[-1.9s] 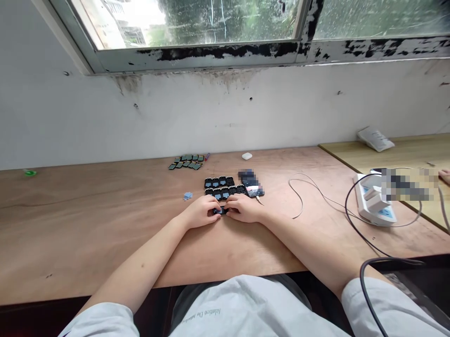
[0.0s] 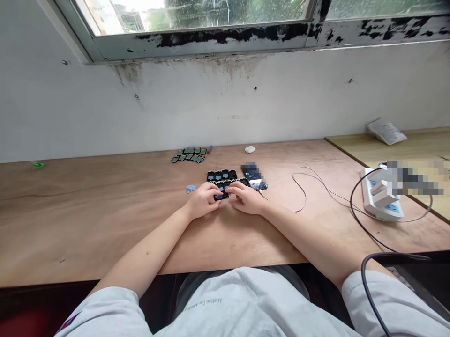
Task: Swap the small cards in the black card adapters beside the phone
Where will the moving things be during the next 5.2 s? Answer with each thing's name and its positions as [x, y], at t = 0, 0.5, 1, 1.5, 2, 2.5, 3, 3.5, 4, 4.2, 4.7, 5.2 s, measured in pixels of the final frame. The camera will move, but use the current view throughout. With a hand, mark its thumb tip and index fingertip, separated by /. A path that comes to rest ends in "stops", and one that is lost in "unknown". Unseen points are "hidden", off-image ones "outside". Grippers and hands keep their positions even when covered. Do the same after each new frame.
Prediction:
black card adapter: [221, 197] [199, 175] [205, 176] [212, 176] stops
black card adapter: [244, 183] [244, 183] [244, 183] [241, 186] [237, 190] [225, 208] [225, 205] stops
black card adapter: [225, 174] [225, 174] [227, 174] [235, 174] stops
small blue card: [218, 198] [216, 190] [214, 184] [212, 178] stops
small blue card: hidden hidden hidden hidden [197, 186] [208, 195] [222, 205] [223, 206] [225, 208] [224, 207] [225, 205] [225, 204]
left hand: [220, 200]/[223, 196] [200, 179]/[198, 178] [202, 181]/[207, 176] [193, 182]/[193, 178] [193, 188]/[196, 183] [199, 183]/[199, 185] [219, 200]/[225, 204] [219, 205]/[227, 207] [222, 211]/[229, 206] stops
right hand: [232, 201]/[225, 193] [233, 203]/[227, 201] [232, 203]/[228, 203] [240, 187]/[242, 186] [231, 197]/[237, 202] [228, 214]/[222, 206] [230, 209]/[228, 205] stops

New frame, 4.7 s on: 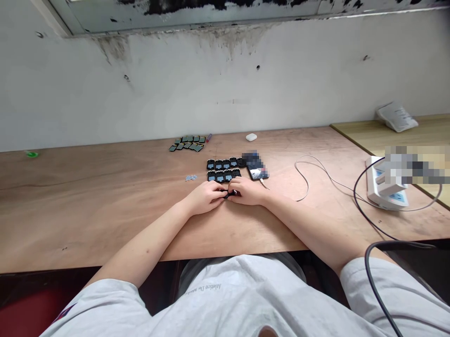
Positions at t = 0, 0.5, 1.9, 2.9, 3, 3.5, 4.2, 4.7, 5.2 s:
black card adapter: [229, 195] [228, 193] [208, 176] [212, 178] stops
black card adapter: [242, 163] [242, 163] [242, 163] [243, 164] [244, 166] [243, 170] [230, 194] [232, 199] [224, 197]
black card adapter: [212, 176] [212, 176] [216, 177] [221, 177] stops
small blue card: [224, 195] [225, 193] hidden [212, 180] stops
left hand: [223, 199]/[230, 197] [223, 198]/[229, 197] [208, 181]/[208, 182] [193, 176]/[193, 176] [193, 176]/[194, 176] [195, 177]/[195, 177] [195, 178]/[196, 178] [196, 174]/[198, 171] [201, 177]/[202, 177]
right hand: [229, 198]/[231, 196] [229, 198]/[230, 195] [232, 188]/[229, 188] [235, 178]/[239, 175] [235, 178]/[240, 176] [236, 177]/[240, 181] [229, 201]/[232, 201] [228, 209]/[229, 198] [229, 201]/[229, 196]

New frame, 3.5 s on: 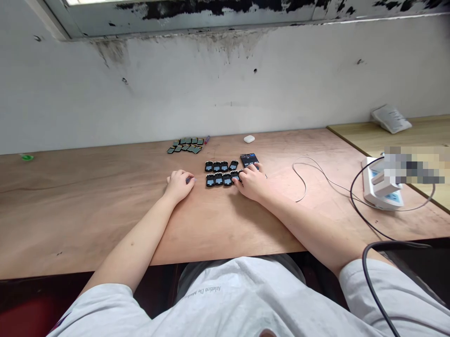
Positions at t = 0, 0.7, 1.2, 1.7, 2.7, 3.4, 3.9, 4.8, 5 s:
black card adapter: [241, 172] [228, 196] [229, 201] [222, 199] [222, 198] [222, 197] stops
left hand: [194, 179]/[194, 179] [194, 180]/[194, 180] [194, 176]/[196, 173] [199, 179]/[201, 179] [217, 196]/[219, 198] [218, 196]/[221, 198] [218, 197]/[221, 199] stops
right hand: [234, 179]/[238, 182] [227, 203]/[231, 203] [227, 211]/[228, 200] [228, 203]/[228, 198] [229, 201]/[227, 197] stops

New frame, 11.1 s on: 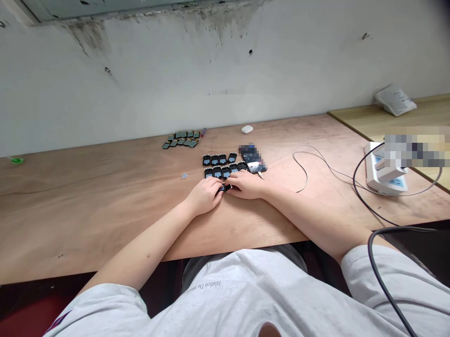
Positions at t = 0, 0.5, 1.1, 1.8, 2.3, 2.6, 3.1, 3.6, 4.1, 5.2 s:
black card adapter: [225, 188] [227, 188] [227, 188] [192, 159] [195, 160] [201, 161] [207, 162] stops
black card adapter: [242, 167] [242, 167] [242, 167] [242, 167] [242, 167] [240, 168] [237, 172] [235, 175] [221, 192] [226, 189]
left hand: [222, 192]/[225, 191] [221, 193]/[224, 194] [221, 193]/[225, 192] [192, 165]/[193, 164] [197, 165]/[197, 163] [200, 166]/[202, 164] [184, 169]/[189, 160] [187, 177]/[185, 176] [191, 168]/[189, 169] [224, 190]/[223, 193]
right hand: [228, 191]/[227, 187] [229, 191]/[227, 188] [228, 191]/[229, 188] [231, 183]/[223, 173] [229, 189]/[221, 183] [235, 171]/[239, 173] [238, 170]/[240, 171] [228, 183]/[234, 187] [227, 193]/[223, 189] [228, 192]/[226, 190]

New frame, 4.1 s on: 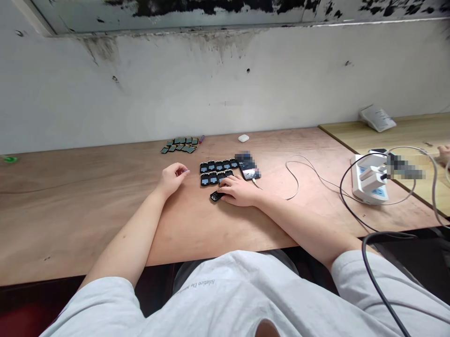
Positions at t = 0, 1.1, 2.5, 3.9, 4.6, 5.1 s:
black card adapter: [217, 197] [221, 194] [221, 193] [181, 171] [194, 177] [198, 180]
small blue card: [187, 172] hidden [220, 193] hidden hidden [199, 181]
left hand: [189, 172]/[187, 173] [220, 195]/[219, 198] [219, 198]/[216, 201] [185, 171]/[181, 172] [199, 177]/[194, 181] [206, 183]/[199, 180]
right hand: [223, 198]/[218, 194] [223, 197]/[221, 195] [223, 198]/[222, 196] [226, 190]/[219, 185] [226, 193]/[221, 191] [227, 185]/[224, 181]

